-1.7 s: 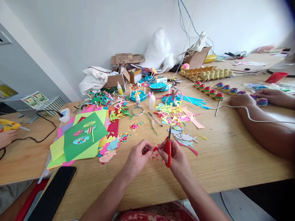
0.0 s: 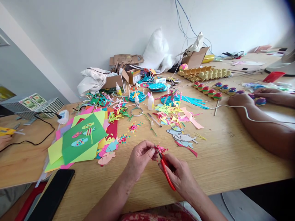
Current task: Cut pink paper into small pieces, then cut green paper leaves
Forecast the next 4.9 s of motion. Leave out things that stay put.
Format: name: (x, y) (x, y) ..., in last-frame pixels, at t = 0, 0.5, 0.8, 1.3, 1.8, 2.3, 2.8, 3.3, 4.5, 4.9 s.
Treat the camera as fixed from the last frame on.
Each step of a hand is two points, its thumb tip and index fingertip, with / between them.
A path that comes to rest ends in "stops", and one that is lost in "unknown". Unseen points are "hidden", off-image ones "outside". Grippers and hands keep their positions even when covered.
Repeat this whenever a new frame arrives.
red-handled scissors: (165, 167) (165, 169) (164, 170) (166, 169) (160, 150) (167, 157) (161, 166) (161, 166) (164, 168) (167, 167)
small dark pink paper scrap: (155, 148) (153, 148) (153, 148) (151, 148) (154, 152) (152, 146) (153, 145) (153, 147) (145, 148) (124, 138)
left hand: (158, 150)/(157, 151) (155, 148)/(154, 151) (153, 148)/(152, 149) (152, 147)/(150, 149) (154, 155)/(155, 156) (152, 149)/(151, 152) (153, 147)/(152, 150) (153, 149)/(153, 152) (145, 147)/(145, 150) (122, 140)/(123, 144)
right hand: (160, 163)/(162, 169) (160, 164)/(163, 172) (159, 165)/(163, 173) (161, 164)/(165, 172) (156, 154)/(158, 151) (160, 153)/(162, 156) (156, 161)/(157, 164) (157, 161)/(159, 166) (159, 162)/(164, 171) (163, 163)/(166, 169)

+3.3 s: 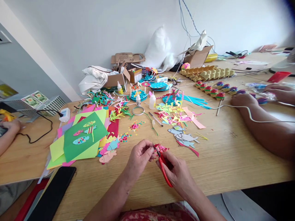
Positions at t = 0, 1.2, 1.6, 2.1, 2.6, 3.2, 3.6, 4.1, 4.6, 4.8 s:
red-handled scissors: (162, 165) (165, 167) (168, 167) (168, 170) (188, 158) (194, 152) (193, 152) (197, 151) (200, 152) (186, 159)
small dark pink paper scrap: (155, 146) (147, 147) (125, 137) hidden hidden hidden hidden hidden hidden hidden
long dark pink paper strip: (193, 150) (193, 150) (193, 150) (193, 150) (193, 150) (192, 147) (189, 146) (193, 146) (192, 150) hidden
left hand: (155, 149)/(154, 151) (147, 146)/(146, 149) (123, 139)/(124, 142) (121, 138)/(123, 141) (138, 148)/(140, 152) (145, 154)/(147, 158) (144, 154)/(146, 158) (144, 154)/(146, 157) (157, 146)/(161, 138) (162, 147)/(166, 143)
right hand: (158, 161)/(160, 165) (160, 161)/(166, 170) (165, 163)/(167, 168) (164, 165)/(167, 171) (187, 155)/(186, 156) (193, 148)/(194, 151) (194, 149)/(194, 150) (197, 149)/(196, 149) (190, 150)/(192, 153) (177, 156)/(181, 161)

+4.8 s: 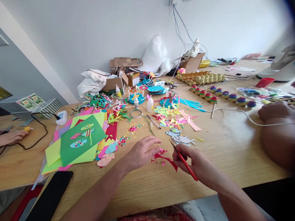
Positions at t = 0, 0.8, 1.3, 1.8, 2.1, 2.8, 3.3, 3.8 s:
red-handled scissors: (183, 160) (150, 180) (149, 176) (148, 178) (144, 180) (158, 177) (172, 170) (173, 165)
long dark pink paper strip: (168, 160) (120, 158) (114, 167) (111, 162) (112, 160) (147, 158) (166, 151) (147, 160)
left hand: (160, 149)/(164, 145) (131, 158)/(131, 162) (132, 164)/(131, 169) (127, 162)/(127, 162) (130, 161)/(129, 163) (148, 158)/(146, 159) (153, 150)/(150, 151) (141, 163)/(143, 166)
right hand: (174, 157)/(178, 162) (141, 176)/(147, 185) (139, 171)/(145, 182) (138, 173)/(146, 183) (139, 175)/(145, 180) (152, 170)/(157, 179) (164, 163)/(169, 172) (165, 162)/(172, 169)

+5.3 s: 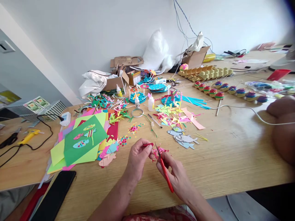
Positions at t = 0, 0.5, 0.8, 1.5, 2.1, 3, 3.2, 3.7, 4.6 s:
red-handled scissors: (164, 168) (162, 166) (162, 166) (163, 168) (164, 169) (169, 148) (168, 150) (161, 168) (162, 170)
long dark pink paper strip: (149, 145) (151, 146) (152, 146) (151, 147) (151, 144) (157, 154) (157, 152) (153, 145) (154, 150)
left hand: (153, 146)/(153, 148) (156, 147)/(155, 149) (156, 148)/(156, 149) (155, 148)/(155, 150) (153, 147)/(153, 150) (154, 152)/(157, 157) (157, 154)/(157, 158) (154, 148)/(154, 152) (154, 151)/(153, 154)
right hand: (157, 162)/(160, 168) (155, 159)/(157, 166) (156, 159)/(160, 167) (156, 162)/(159, 168) (158, 164)/(166, 173) (158, 151)/(163, 149) (158, 150)/(163, 150) (155, 164)/(157, 167) (156, 164)/(163, 172)

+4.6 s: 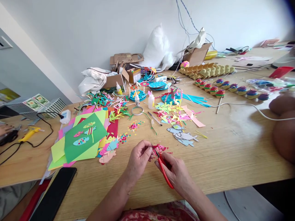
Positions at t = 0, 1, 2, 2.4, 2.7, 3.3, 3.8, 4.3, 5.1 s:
red-handled scissors: (162, 166) (163, 169) (164, 169) (164, 170) (164, 170) (165, 171) (164, 171) (165, 171) (170, 170)
right hand: (156, 161)/(163, 169) (155, 162)/(160, 170) (157, 164)/(166, 172) (157, 165)/(167, 173) (157, 164)/(166, 172) (157, 164)/(165, 174) (157, 165)/(166, 174) (158, 166)/(166, 175) (161, 165)/(168, 173)

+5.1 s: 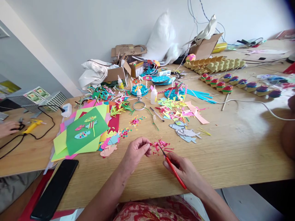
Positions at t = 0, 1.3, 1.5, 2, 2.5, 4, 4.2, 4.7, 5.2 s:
red-handled scissors: (171, 166) (165, 152) (165, 152) (168, 147) (160, 163) (161, 164) (161, 164) (161, 164) (170, 161)
long dark pink paper strip: (151, 144) (156, 147) (156, 147) (157, 146) (151, 142) (150, 143) (149, 143) (148, 144) (126, 131)
left hand: (152, 144)/(151, 146) (156, 152)/(159, 155) (157, 152)/(158, 156) (157, 149)/(156, 154) (151, 142)/(151, 146) (150, 143)/(151, 146) (150, 143)/(150, 147) (149, 143)/(148, 148) (125, 133)/(126, 135)
right hand: (163, 160)/(169, 169) (159, 150)/(161, 151) (159, 151)/(161, 153) (156, 149)/(162, 147) (153, 157)/(157, 162) (154, 158)/(163, 168) (154, 159)/(163, 168) (154, 160)/(163, 169) (164, 156)/(169, 163)

